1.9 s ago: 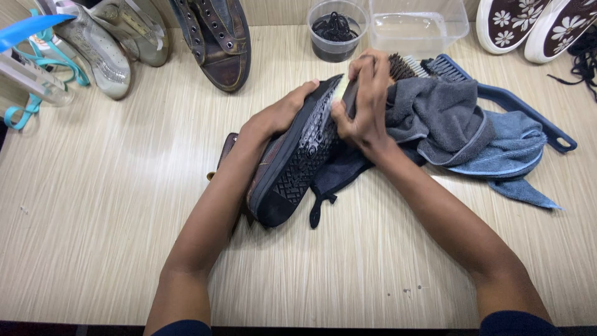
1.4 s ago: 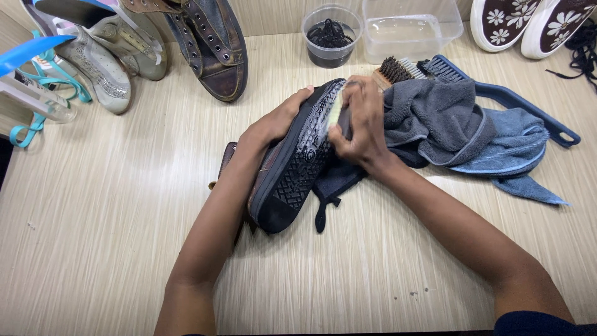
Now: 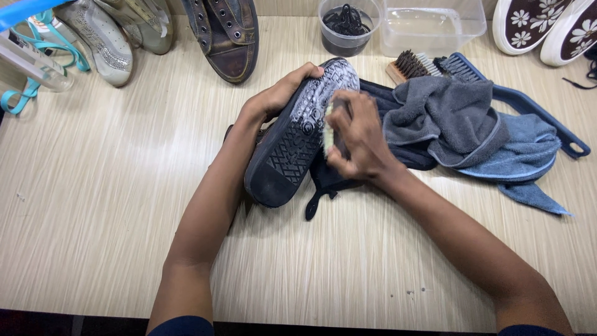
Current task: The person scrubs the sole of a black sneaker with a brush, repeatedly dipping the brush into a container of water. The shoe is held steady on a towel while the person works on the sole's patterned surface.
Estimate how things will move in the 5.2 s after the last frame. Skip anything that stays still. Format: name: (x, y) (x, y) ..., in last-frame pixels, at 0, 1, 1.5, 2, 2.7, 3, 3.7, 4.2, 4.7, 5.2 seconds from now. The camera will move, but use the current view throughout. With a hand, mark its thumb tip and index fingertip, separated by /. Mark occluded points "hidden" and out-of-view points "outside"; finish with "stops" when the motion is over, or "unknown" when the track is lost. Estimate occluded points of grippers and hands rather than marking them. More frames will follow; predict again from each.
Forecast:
brown sneaker with black sole: (296, 135) (304, 145) (309, 151) (308, 150) (311, 152) (309, 150) (306, 154) (309, 148) (306, 153) (306, 156)
wooden brush with pale yellow bristles: (333, 131) (369, 83) (380, 79) (367, 96) (380, 83) (372, 90) (355, 120) (373, 85) (362, 96) (360, 112)
left hand: (323, 67)/(325, 84) (337, 79)/(356, 74) (340, 84)/(363, 78) (339, 74)/(366, 79) (341, 75)/(370, 80) (340, 72)/(366, 88) (349, 69)/(354, 102) (346, 73)/(349, 106) (349, 67)/(348, 103) (343, 79)/(365, 92)
right hand: (327, 151)/(331, 123) (365, 89)/(378, 74) (382, 80)/(389, 70) (368, 114)/(368, 94) (379, 85)/(386, 78) (368, 93)/(374, 85) (341, 144)/(357, 121) (364, 92)/(379, 76) (350, 113)/(367, 94) (352, 130)/(360, 107)

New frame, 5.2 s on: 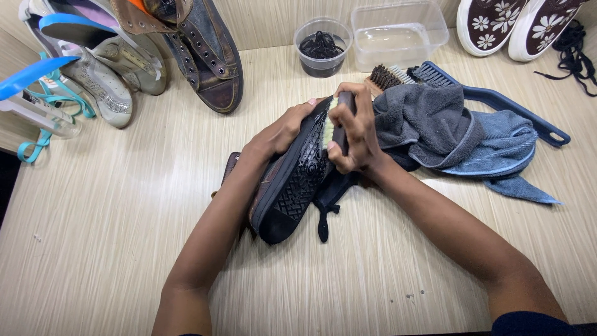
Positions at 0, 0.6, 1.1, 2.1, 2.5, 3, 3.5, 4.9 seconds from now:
wooden brush with pale yellow bristles: (336, 126) (333, 128) (346, 104) (336, 127) (350, 99) (338, 127) (342, 121) (349, 105)
left hand: (317, 98)/(341, 107) (314, 95)/(337, 102) (319, 100)/(341, 104) (319, 98)/(341, 108) (321, 110)/(336, 108) (319, 102)/(340, 107) stops
right hand: (330, 143)/(336, 121) (321, 154)/(333, 129) (342, 113)/(350, 99) (325, 151)/(336, 130) (340, 108)/(354, 95) (327, 151)/(339, 130) (330, 141)/(343, 123) (341, 111)/(354, 95)

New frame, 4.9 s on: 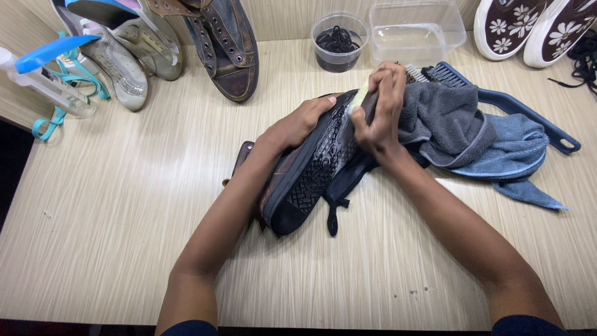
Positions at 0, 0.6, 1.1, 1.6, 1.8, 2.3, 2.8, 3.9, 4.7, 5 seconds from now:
wooden brush with pale yellow bristles: (366, 100) (361, 108) (368, 97) (353, 115) (364, 97) (367, 96) (353, 115) (363, 101) (370, 95) (374, 95)
left hand: (335, 98)/(356, 98) (335, 96)/(354, 102) (334, 97)/(352, 107) (337, 101)/(350, 112) (334, 96)/(354, 105) (329, 97)/(346, 107) (332, 95)/(350, 109) (331, 96)/(345, 111) (329, 97)/(339, 107) (331, 95)/(346, 109)
right hand: (357, 105)/(371, 91) (349, 118)/(364, 101) (359, 104)/(375, 88) (338, 132)/(356, 112) (361, 99)/(369, 90) (359, 107)/(371, 88) (342, 136)/(354, 114) (354, 112)/(365, 94) (364, 105)/(376, 91) (366, 104)/(379, 89)

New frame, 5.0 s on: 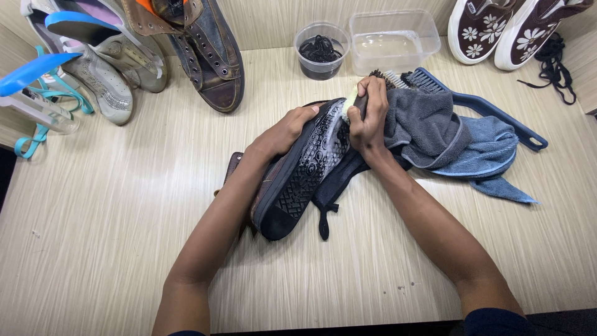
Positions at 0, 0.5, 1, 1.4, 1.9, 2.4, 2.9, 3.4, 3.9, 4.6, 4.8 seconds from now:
brown sneaker with black sole: (297, 170) (296, 169) (292, 173) (294, 171) (293, 174) (296, 170) (291, 167) (290, 169) (285, 177) (293, 172) (288, 176)
wooden brush with pale yellow bristles: (356, 103) (346, 114) (331, 134) (345, 114) (337, 140) (348, 123) (352, 104) (344, 115) (324, 139) (338, 108) (324, 142)
left hand: (316, 105)/(331, 117) (311, 110)/(320, 117) (318, 108)/(338, 109) (315, 107)/(328, 105) (313, 109)/(327, 123) (328, 113)/(343, 109) (310, 109)/(324, 120) (319, 105)/(330, 117) (315, 116)/(328, 115) (313, 120)/(323, 119) (319, 127)/(327, 119)
right hand: (350, 112)/(360, 97) (336, 125)/(344, 106) (325, 152)/(332, 132) (343, 124)/(348, 107) (326, 161)/(337, 144) (341, 132)/(347, 116) (348, 113)/(355, 97) (340, 123)/(345, 106) (313, 161)/(326, 137) (332, 116)/(341, 105) (315, 166)/(326, 149)

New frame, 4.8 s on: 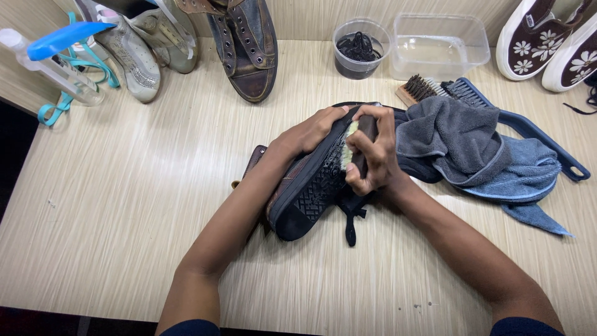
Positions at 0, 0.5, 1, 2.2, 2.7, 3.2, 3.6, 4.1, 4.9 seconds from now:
wooden brush with pale yellow bristles: (356, 145) (375, 127) (389, 110) (387, 109) (375, 128) (378, 126) (373, 132) (375, 127) (386, 111)
left hand: (351, 128)/(359, 121) (341, 121)/(350, 117) (341, 123)/(348, 115) (337, 124)/(343, 116) (338, 124)/(344, 118) (340, 123)/(346, 118) (339, 118)/(345, 118) (340, 120)/(348, 117) (337, 116)/(343, 115)
right hand: (343, 169)/(357, 152) (364, 144)/(374, 131) (383, 118)/(391, 108) (381, 116)/(390, 107) (362, 148)/(370, 133) (363, 143)/(374, 132) (360, 151)/(369, 138) (364, 142)/(373, 132) (378, 122)/(387, 112)

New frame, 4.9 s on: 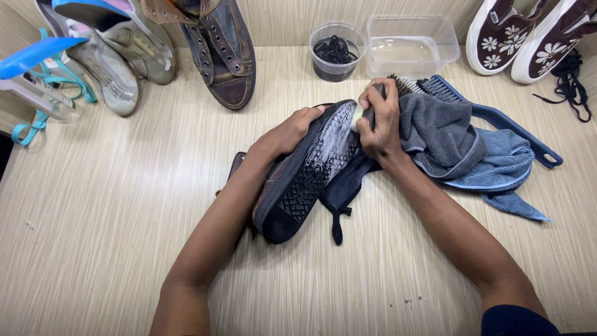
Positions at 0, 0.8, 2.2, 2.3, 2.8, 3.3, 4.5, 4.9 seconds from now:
wooden brush with pale yellow bristles: (365, 111) (360, 118) (352, 133) (369, 107) (356, 127) (358, 125) (359, 121) (372, 102)
left hand: (319, 119)/(324, 117) (319, 121)/(323, 121) (320, 119)/(326, 119) (318, 118)/(323, 120) (320, 119)/(326, 121) (324, 122)/(329, 116) (329, 111)/(346, 110) (327, 109)/(342, 108)
right hand: (358, 122)/(366, 112) (352, 132)/(360, 121) (340, 156)/(349, 140) (360, 118)/(370, 107) (346, 146)/(354, 129) (347, 144)/(356, 127) (353, 133)/(358, 114) (365, 106)/(371, 89)

